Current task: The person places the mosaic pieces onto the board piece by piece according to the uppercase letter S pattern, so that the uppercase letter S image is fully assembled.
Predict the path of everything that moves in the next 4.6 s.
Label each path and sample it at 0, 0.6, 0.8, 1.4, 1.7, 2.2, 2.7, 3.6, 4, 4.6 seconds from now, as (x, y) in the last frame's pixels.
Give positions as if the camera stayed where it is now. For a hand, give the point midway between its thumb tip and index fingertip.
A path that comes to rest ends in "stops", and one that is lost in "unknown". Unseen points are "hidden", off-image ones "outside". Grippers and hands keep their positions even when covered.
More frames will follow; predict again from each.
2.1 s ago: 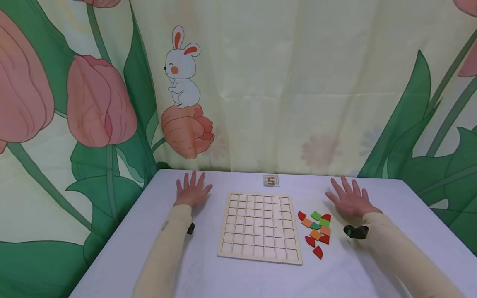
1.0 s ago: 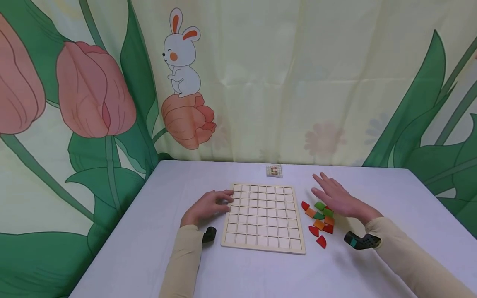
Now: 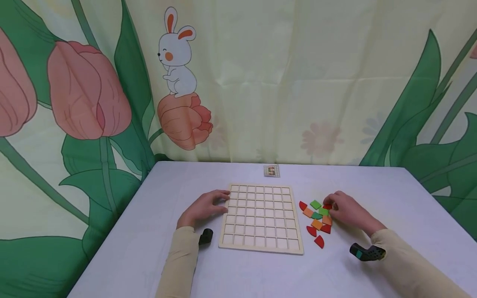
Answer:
red quarter-circle mosaic piece: (328, 207) (330, 202) (327, 200) (323, 197) (305, 193) (300, 192) (281, 194) (267, 195) stops
right hand: (330, 210) (328, 207) (327, 203) (322, 202) (305, 196) (300, 195) (282, 196) (270, 198) (270, 198) (274, 194)

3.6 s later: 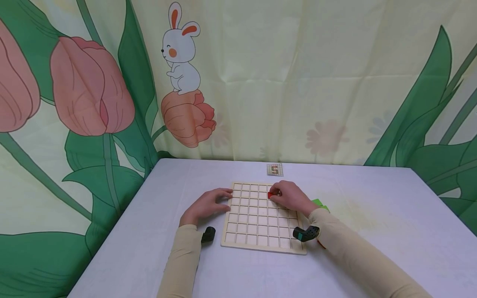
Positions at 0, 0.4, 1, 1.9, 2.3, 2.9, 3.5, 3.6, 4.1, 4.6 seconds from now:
orange square mosaic piece: (312, 212) (312, 212) (312, 212) (312, 212) (310, 212) (311, 203) (312, 203) (311, 202) (309, 193) (298, 188)
right hand: (273, 197) (273, 197) (277, 193) (308, 204) (313, 212) (313, 206) (313, 205) (312, 205) (310, 194) (299, 189)

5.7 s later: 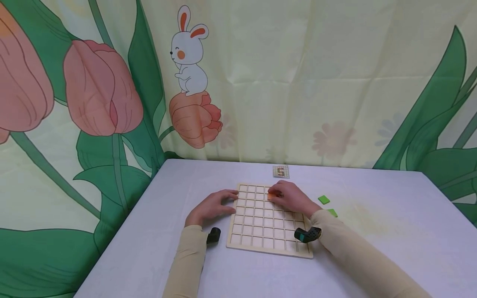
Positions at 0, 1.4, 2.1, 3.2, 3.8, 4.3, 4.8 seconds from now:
right hand: (272, 197) (270, 198) (286, 195) (335, 205) (326, 208) (313, 208) (311, 207)

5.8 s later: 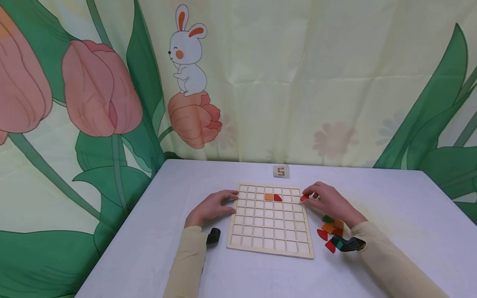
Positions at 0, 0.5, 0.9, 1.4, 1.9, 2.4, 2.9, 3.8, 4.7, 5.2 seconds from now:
red quarter-circle mosaic piece: (305, 198) (269, 197) (260, 195) stops
right hand: (306, 201) (270, 200) (261, 197) (262, 199) (262, 198) (262, 198) (262, 198) (294, 202) (335, 201) (326, 200)

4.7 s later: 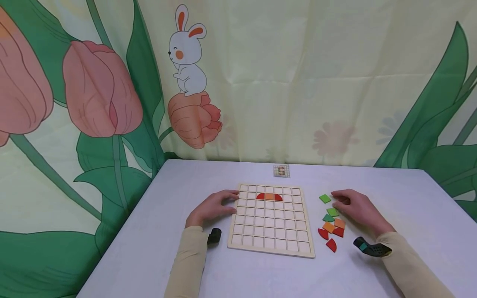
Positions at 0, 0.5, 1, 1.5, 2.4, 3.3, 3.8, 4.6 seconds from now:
light green square mosaic piece: (325, 199) (325, 198) (323, 198) (320, 198) (319, 195) (291, 195) (272, 203) (261, 202)
right hand: (335, 200) (327, 199) (325, 199) (323, 199) (322, 197) (292, 197) (273, 205) (261, 205)

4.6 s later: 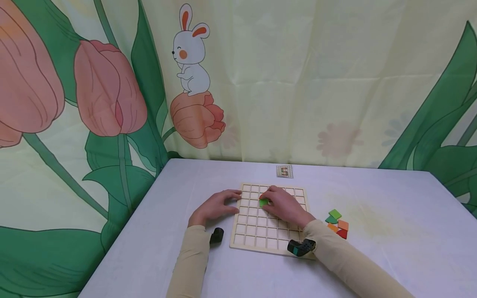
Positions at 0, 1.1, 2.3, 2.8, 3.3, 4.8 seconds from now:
dark green quarter-circle mosaic piece: (332, 220) (332, 220) (332, 220) (332, 220) (331, 220) (316, 215)
right hand: (264, 205) (266, 205) (294, 214) (335, 221) (335, 225) (319, 217)

